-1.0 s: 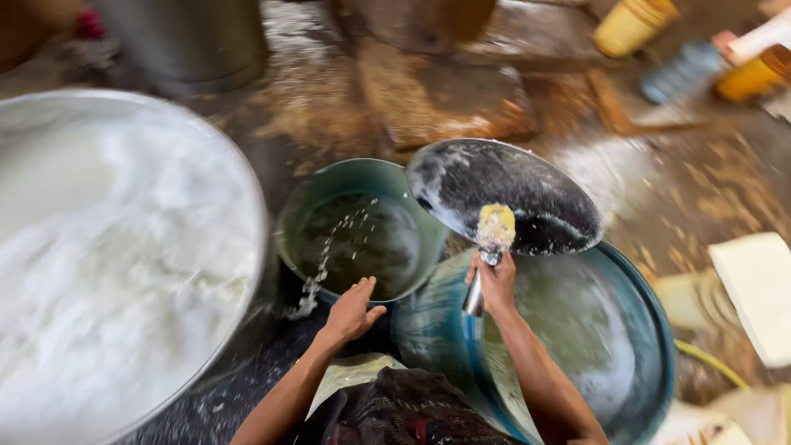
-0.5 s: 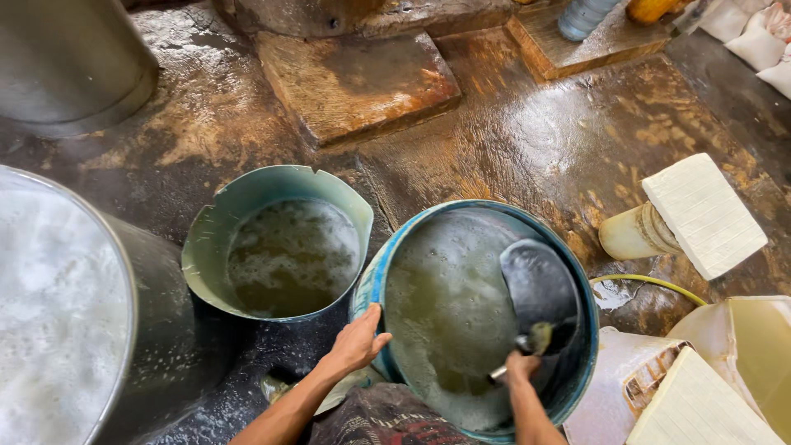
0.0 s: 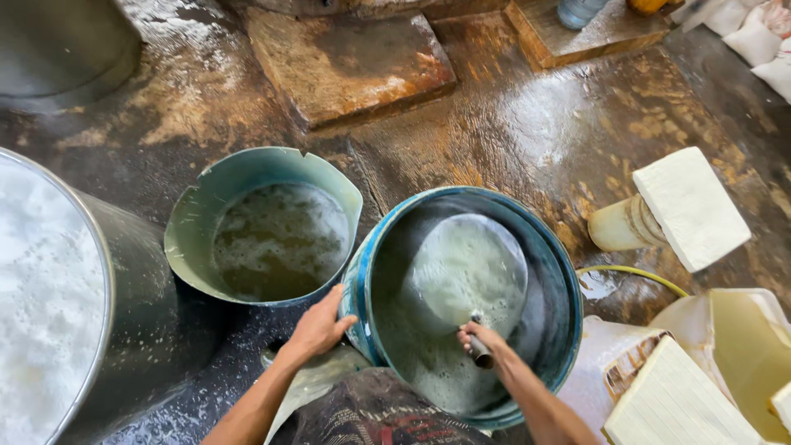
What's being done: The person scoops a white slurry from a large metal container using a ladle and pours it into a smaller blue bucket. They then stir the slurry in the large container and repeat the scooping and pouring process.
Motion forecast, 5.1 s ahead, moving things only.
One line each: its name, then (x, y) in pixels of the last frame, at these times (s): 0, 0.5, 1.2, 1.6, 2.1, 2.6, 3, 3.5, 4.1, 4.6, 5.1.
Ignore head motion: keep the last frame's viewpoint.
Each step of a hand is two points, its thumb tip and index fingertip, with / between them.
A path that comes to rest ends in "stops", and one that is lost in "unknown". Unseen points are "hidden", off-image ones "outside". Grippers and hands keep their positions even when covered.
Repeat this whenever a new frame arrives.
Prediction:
wide metal ladle with short handle: (470, 278) (430, 239) (174, 246) (66, 182) outside outside outside outside outside outside outside
left hand: (352, 319)/(337, 285) (204, 342)/(165, 330) outside outside outside outside outside outside outside outside outside
right hand: (453, 320)/(456, 328) (448, 296)/(449, 306) (227, 280)/(235, 286) (140, 219)/(148, 220) outside outside outside outside (58, 229)/(64, 223) outside outside

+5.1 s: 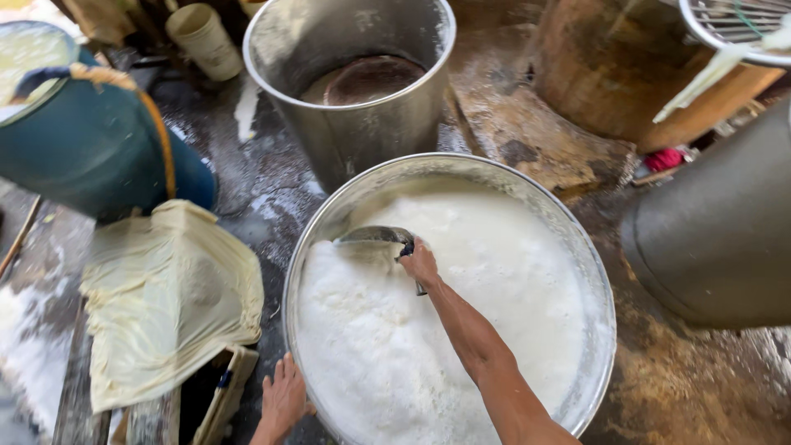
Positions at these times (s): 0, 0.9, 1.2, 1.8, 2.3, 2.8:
wide metal ladle with short handle: (383, 241) (503, 321) (530, 349) (440, 246) (381, 253) (448, 291)
left hand: (311, 412)/(295, 364) (327, 389)/(316, 365) (323, 396)/(308, 363) (310, 410)/(296, 366) (310, 406)/(294, 364) (321, 394)/(313, 369)
right hand: (401, 256)/(412, 240) (520, 352)/(537, 338) (530, 397)/(535, 396) (449, 283)/(449, 285) (401, 265)/(410, 249) (459, 309)/(477, 288)

